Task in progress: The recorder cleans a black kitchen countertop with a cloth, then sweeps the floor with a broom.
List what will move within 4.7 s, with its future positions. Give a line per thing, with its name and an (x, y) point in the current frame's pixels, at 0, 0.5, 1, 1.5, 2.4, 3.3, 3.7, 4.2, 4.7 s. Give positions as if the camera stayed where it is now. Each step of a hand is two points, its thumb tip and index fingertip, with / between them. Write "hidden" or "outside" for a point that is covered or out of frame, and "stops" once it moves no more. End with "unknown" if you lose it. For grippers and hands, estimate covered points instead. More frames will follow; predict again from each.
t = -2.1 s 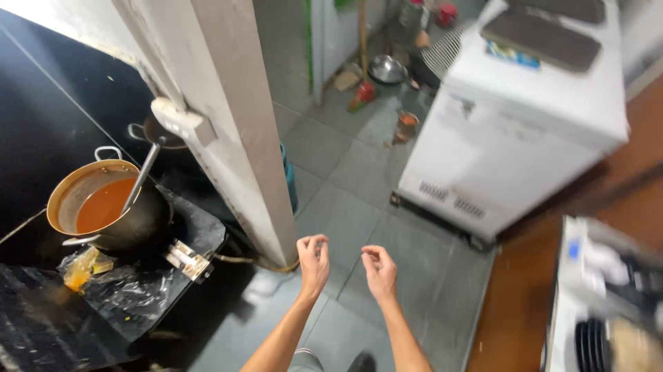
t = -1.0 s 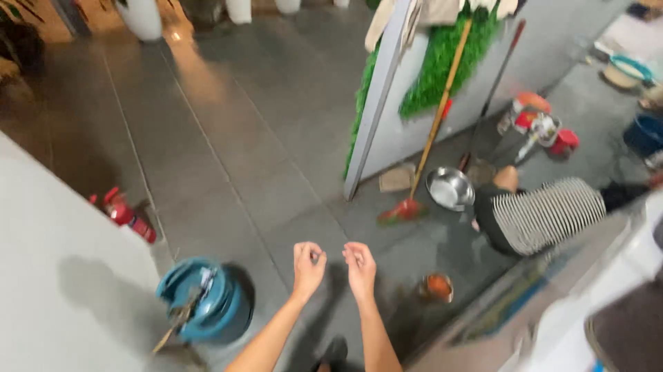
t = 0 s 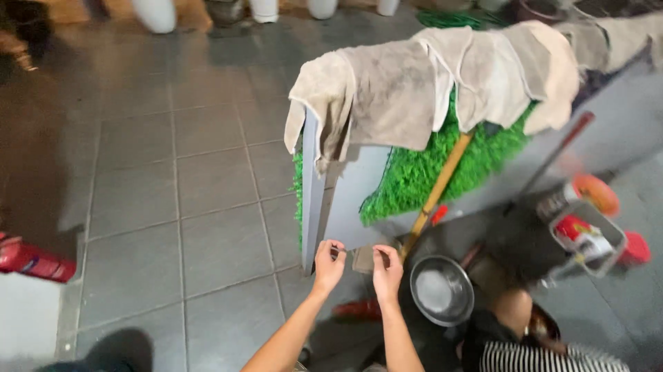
bamboo-handled broom with red and green head: (427, 210) (356, 224) (348, 250) (327, 252) outside outside outside hidden hidden
left hand: (342, 251)/(341, 246) (362, 234)/(352, 220) (369, 251)/(355, 235) (348, 258)/(339, 250) outside outside unknown
right hand: (376, 250)/(376, 248) (362, 223)/(369, 212) (351, 244)/(350, 220) (346, 261)/(327, 228) outside outside unknown

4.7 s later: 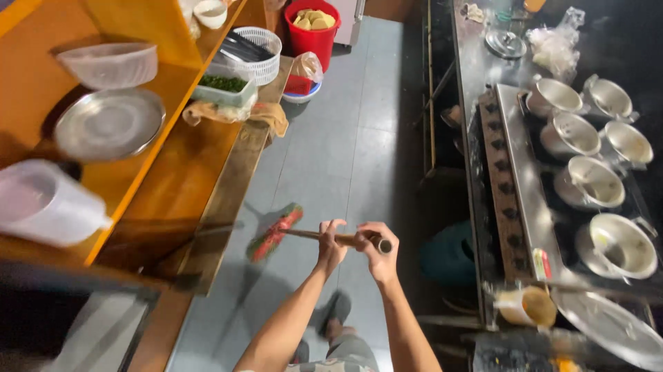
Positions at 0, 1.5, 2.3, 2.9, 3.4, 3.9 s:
bamboo-handled broom with red and green head: (331, 239) (351, 8) outside outside outside outside
left hand: (350, 236)/(346, 224) (361, 20)/(362, 17) outside outside outside outside
right hand: (361, 240)/(360, 230) outside outside outside outside outside

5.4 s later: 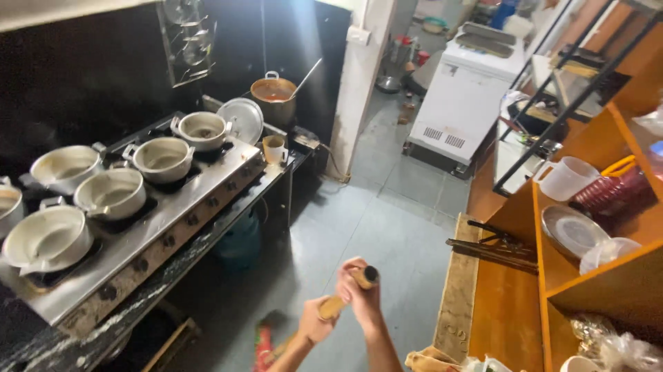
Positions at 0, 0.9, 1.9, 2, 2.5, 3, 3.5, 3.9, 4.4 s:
bamboo-handled broom with red and green head: (327, 308) (272, 308) (265, 316) (268, 317) (277, 320) (274, 315) (259, 316) (256, 312) (271, 296)
left hand: (337, 305)/(334, 304) (291, 310)/(289, 304) (286, 312)/(284, 307) (287, 315)/(287, 309) (298, 319)/(298, 314) (298, 317)/(294, 312) (280, 317)/(281, 311) (280, 316)/(278, 310) (287, 301)/(289, 292)
right hand: (339, 268)/(343, 269) (259, 289)/(267, 292) (266, 296)/(269, 299) (272, 297)/(275, 300) (280, 295)/(283, 303) (262, 301)/(270, 302) (260, 297)/(261, 298) (278, 289)/(279, 292) (273, 286)/(273, 288)

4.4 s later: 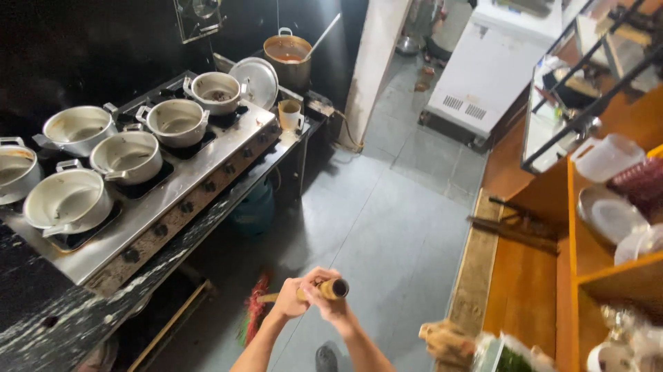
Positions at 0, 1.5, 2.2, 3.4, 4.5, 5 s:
bamboo-handled broom with red and green head: (300, 293) (322, 259) (308, 251) (250, 283) outside hidden
left hand: (315, 296)/(316, 287) (335, 259)/(332, 256) (322, 252)/(317, 250) (255, 272)/(251, 275) outside outside
right hand: (306, 287)/(306, 288) (324, 246)/(317, 240) (318, 226)/(318, 231) (250, 239)/(251, 244) outside unknown

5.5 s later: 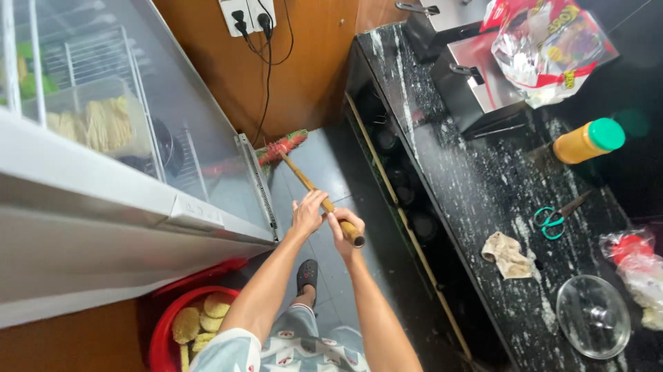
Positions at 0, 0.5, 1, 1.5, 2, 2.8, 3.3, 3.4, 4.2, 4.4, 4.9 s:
bamboo-handled broom with red and green head: (316, 194) (372, 228) (426, 244) (341, 149) (351, 157) (433, 347) (427, 371) (426, 361) (395, 297) (421, 356) outside
left hand: (327, 212)/(326, 197) (386, 242)/(384, 231) (438, 259)/(432, 251) (347, 163)/(350, 156) (364, 185)/(362, 177) outside/(430, 361) outside outside/(417, 371) (401, 323)/(401, 315) outside/(420, 368) outside
right hand: (330, 216)/(332, 220) (385, 225)/(385, 221) (467, 252)/(475, 241) (347, 169)/(350, 170) (354, 174)/(361, 178) outside outside outside (454, 348)/(441, 354) outside outside

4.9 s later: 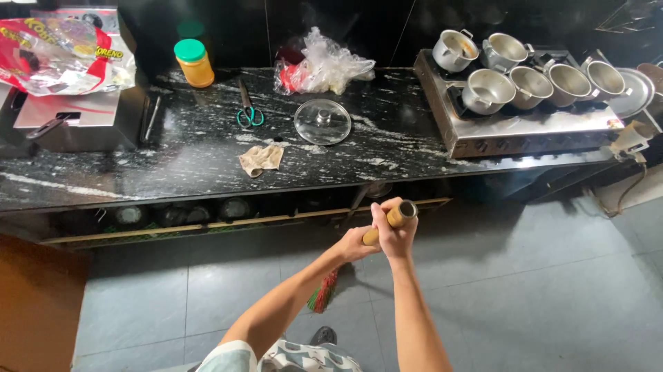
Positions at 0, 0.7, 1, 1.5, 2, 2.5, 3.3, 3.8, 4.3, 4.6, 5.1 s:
bamboo-handled broom with red and green head: (368, 240) (281, 130) (294, 128) (316, 102) (316, 91) (306, 97) (337, 156) (449, 238) (543, 287) (628, 265) outside
red plastic lid: (294, 76) (294, 76) (294, 76) (257, 27) (263, 43) (257, 75) (308, 103) (421, 197) (526, 222) (610, 215) outside
small clear plastic wrapper: (286, 77) (286, 77) (286, 77) (265, 38) (272, 60) (256, 69) (261, 89) (261, 89) hidden hidden hidden
left hand: (383, 249)/(380, 239) (269, 118)/(273, 120) (252, 91)/(247, 86) (267, 63)/(272, 66) (274, 73)/(268, 70) (270, 100)/(260, 105) (309, 123)/(310, 116) (412, 206)/(423, 203) (517, 224)/(520, 228) (600, 217)/(598, 223) outside
right hand: (375, 206)/(380, 214) (275, 105)/(279, 110) (285, 116)/(288, 119) (307, 99)/(308, 100) (308, 86)/(310, 88) (297, 91)/(300, 96) (340, 133)/(342, 137) (455, 214)/(451, 227) (569, 267)/(557, 276) (660, 249)/(648, 256) outside

